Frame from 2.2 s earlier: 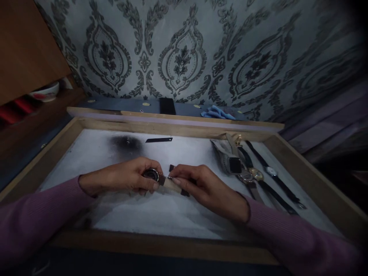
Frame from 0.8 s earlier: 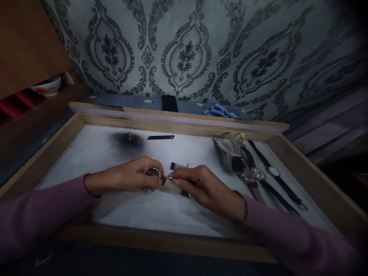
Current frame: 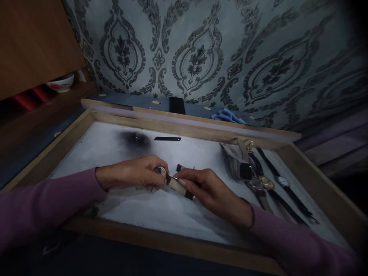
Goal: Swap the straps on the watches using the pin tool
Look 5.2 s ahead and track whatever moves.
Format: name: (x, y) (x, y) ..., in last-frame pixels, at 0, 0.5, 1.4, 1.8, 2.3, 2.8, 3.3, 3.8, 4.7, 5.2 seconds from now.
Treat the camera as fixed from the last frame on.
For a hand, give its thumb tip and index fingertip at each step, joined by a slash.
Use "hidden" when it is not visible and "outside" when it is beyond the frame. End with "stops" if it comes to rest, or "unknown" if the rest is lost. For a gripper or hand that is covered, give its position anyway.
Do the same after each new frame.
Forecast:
beige strap half with buckle: (179, 188) (179, 187) (178, 185) (179, 183) (177, 183) (175, 183) (175, 183) (176, 182) (177, 179) (178, 178)
thin metal pin tool: (174, 178) (173, 178) (174, 176) (175, 174) (174, 176) hidden hidden hidden hidden (180, 173)
left hand: (165, 185)/(166, 185) (165, 185)/(166, 185) (166, 184)/(165, 184) (166, 180)/(167, 181) (170, 181)/(168, 183) (172, 185)/(168, 187) (173, 185)/(169, 185) (174, 183)/(169, 183) stops
right hand: (178, 181)/(168, 184) (178, 181)/(168, 182) (180, 178)/(174, 183) (179, 177)/(174, 183) (178, 177)/(178, 190) (180, 180)/(178, 191) (181, 181)/(176, 189) (180, 179)/(175, 189) (180, 177)/(176, 186) (179, 174)/(181, 187)

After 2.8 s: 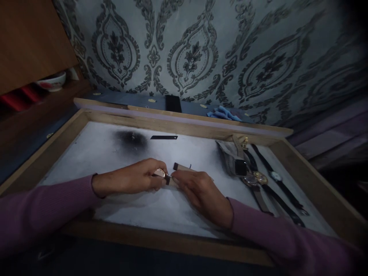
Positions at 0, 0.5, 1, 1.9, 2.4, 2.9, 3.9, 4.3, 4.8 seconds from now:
left hand: (169, 184)/(165, 186) (169, 185)/(165, 184) (171, 182)/(166, 183) (169, 183)/(166, 178) stops
right hand: (177, 179)/(175, 190) (178, 179)/(173, 188) (176, 177)/(172, 187) (177, 175)/(173, 185) (176, 172)/(178, 185) (175, 172)/(179, 185) (170, 173)/(179, 186) stops

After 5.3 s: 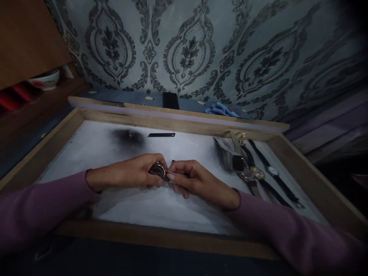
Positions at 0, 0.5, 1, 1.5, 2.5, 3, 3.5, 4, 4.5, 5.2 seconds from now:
round metal watch case: (158, 170) (158, 168) (158, 167) (160, 168) (162, 167) (161, 166) (162, 166) (161, 164) (159, 165) (150, 159)
beige strap half with buckle: (170, 178) (170, 173) (170, 172) (170, 168) (173, 165) (175, 163) (175, 163) (176, 163) (175, 161) (175, 158)
thin metal pin tool: (172, 172) (181, 167) (179, 166) (185, 167) (187, 164) (189, 163) (188, 164) (186, 161) (194, 155) (183, 154)
left hand: (166, 184)/(165, 176) (167, 180)/(168, 172) (167, 179)/(168, 167) (167, 180)/(169, 165) (168, 176)/(170, 164) (171, 179)/(171, 166) (169, 177)/(170, 162) (170, 174)/(169, 162) (172, 176)/(170, 170) (160, 170)/(159, 163)
right hand: (164, 178)/(170, 184) (165, 172)/(173, 179) (165, 170)/(176, 178) (165, 168)/(177, 178) (171, 168)/(182, 175) (170, 168)/(178, 171) (169, 166)/(177, 172) (171, 163)/(180, 171) (179, 156)/(186, 163) (170, 155)/(175, 162)

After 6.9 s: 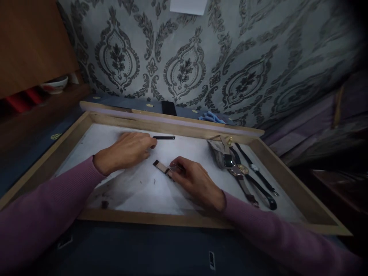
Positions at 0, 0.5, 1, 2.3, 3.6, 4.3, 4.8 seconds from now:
thin metal pin tool: (174, 167) (193, 150) (201, 145) (191, 154) (172, 173) (177, 171) (177, 172)
left hand: (147, 152)/(151, 150) (168, 160)/(168, 163) (173, 173)/(180, 177) (158, 139)/(162, 140) (153, 159)/(160, 159) (157, 161)/(160, 161) (146, 138)/(149, 140)
right hand: (170, 173)/(170, 169) (189, 151)/(187, 153) (196, 145)/(195, 148) (183, 158)/(183, 158) (170, 179)/(170, 172) (175, 175)/(171, 171) (177, 176)/(174, 174)

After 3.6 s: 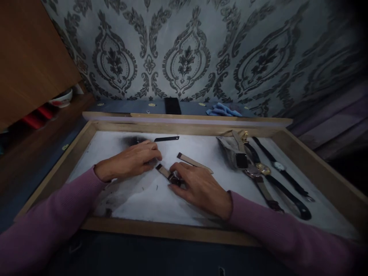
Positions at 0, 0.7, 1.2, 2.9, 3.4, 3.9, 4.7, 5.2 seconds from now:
round metal watch case: hidden hidden (144, 156) (149, 161) (144, 158) (152, 153) (170, 143) (165, 147)
long beige strap half: (194, 163) (194, 163) (194, 163) (194, 163) (194, 163) (194, 163) (194, 163) (186, 157)
thin metal pin tool: (175, 177) (180, 175) (180, 176) hidden hidden hidden hidden (194, 153)
left hand: (154, 164)/(161, 163) (158, 166)/(162, 166) (144, 143)/(148, 145) (155, 156)/(152, 158) (149, 163)/(150, 159) unknown
right hand: (173, 184)/(173, 177) (178, 179)/(174, 176) (181, 181)/(177, 179) (184, 163)/(181, 168) (181, 167)/(179, 171) (183, 167)/(181, 172) (197, 154)/(192, 158) (191, 155)/(189, 156)

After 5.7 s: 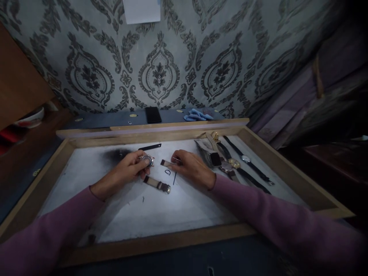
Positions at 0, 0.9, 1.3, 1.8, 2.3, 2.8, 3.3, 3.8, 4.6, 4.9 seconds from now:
long beige strap half: (168, 164) (169, 163) (168, 162) (165, 165) (163, 165) stops
left hand: (154, 160)/(151, 164) (152, 159)/(148, 163) (153, 159)/(148, 164) (155, 162)/(152, 166) (155, 167)/(153, 167) (155, 170)/(152, 167) stops
right hand: (170, 165)/(173, 164) (170, 163)/(173, 167) (170, 162)/(173, 166) (164, 165)/(170, 169) stops

